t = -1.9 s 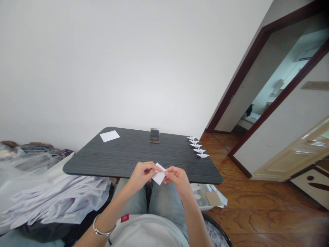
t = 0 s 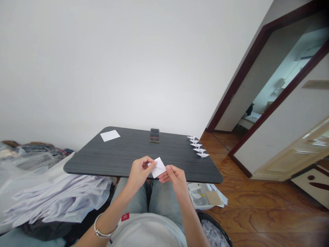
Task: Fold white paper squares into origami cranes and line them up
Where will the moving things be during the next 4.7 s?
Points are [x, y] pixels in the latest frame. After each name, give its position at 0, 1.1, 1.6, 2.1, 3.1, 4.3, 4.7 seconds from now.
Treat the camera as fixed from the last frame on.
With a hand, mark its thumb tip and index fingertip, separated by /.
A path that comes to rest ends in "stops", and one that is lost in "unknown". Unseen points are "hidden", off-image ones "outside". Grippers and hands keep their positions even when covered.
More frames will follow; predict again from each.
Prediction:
left hand: [157, 163]/[156, 167] [163, 166]/[155, 161] [164, 167]/[158, 161] [165, 166]/[161, 166] [168, 173]/[166, 167] [166, 173]/[166, 169] [166, 174]/[166, 172]
right hand: [167, 165]/[161, 171] [164, 167]/[163, 171] [165, 167]/[166, 175] [165, 167]/[167, 172] [170, 165]/[169, 170] stops

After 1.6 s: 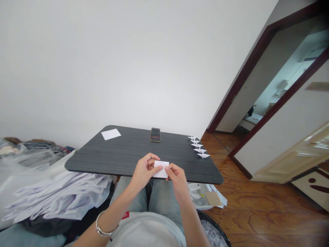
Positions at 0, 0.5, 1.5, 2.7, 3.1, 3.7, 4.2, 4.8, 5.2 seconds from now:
left hand: [165, 167]/[159, 161] [166, 165]/[162, 165] [169, 172]/[167, 167] [166, 172]/[167, 168] [166, 173]/[166, 171] [167, 173]/[166, 172] [166, 174]/[166, 174] [163, 174]/[165, 178] [165, 173]/[165, 182]
right hand: [165, 167]/[166, 175] [165, 167]/[167, 172] [170, 165]/[170, 170] stops

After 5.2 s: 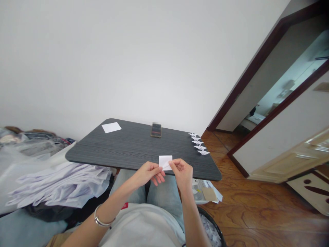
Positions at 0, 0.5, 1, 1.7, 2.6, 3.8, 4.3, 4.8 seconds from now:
left hand: [165, 167]/[164, 177] [165, 170]/[165, 177] [167, 168]/[166, 171] [168, 168]/[166, 171] [168, 167]/[166, 170] [162, 163]/[162, 161] [162, 163]/[163, 158] [163, 164]/[164, 159]
right hand: [170, 162]/[170, 164] [169, 162]/[170, 164] [167, 163]/[168, 165] [167, 163]/[174, 162] [167, 164]/[169, 171] [168, 162]/[169, 170] [167, 163]/[167, 155] [167, 163]/[169, 160]

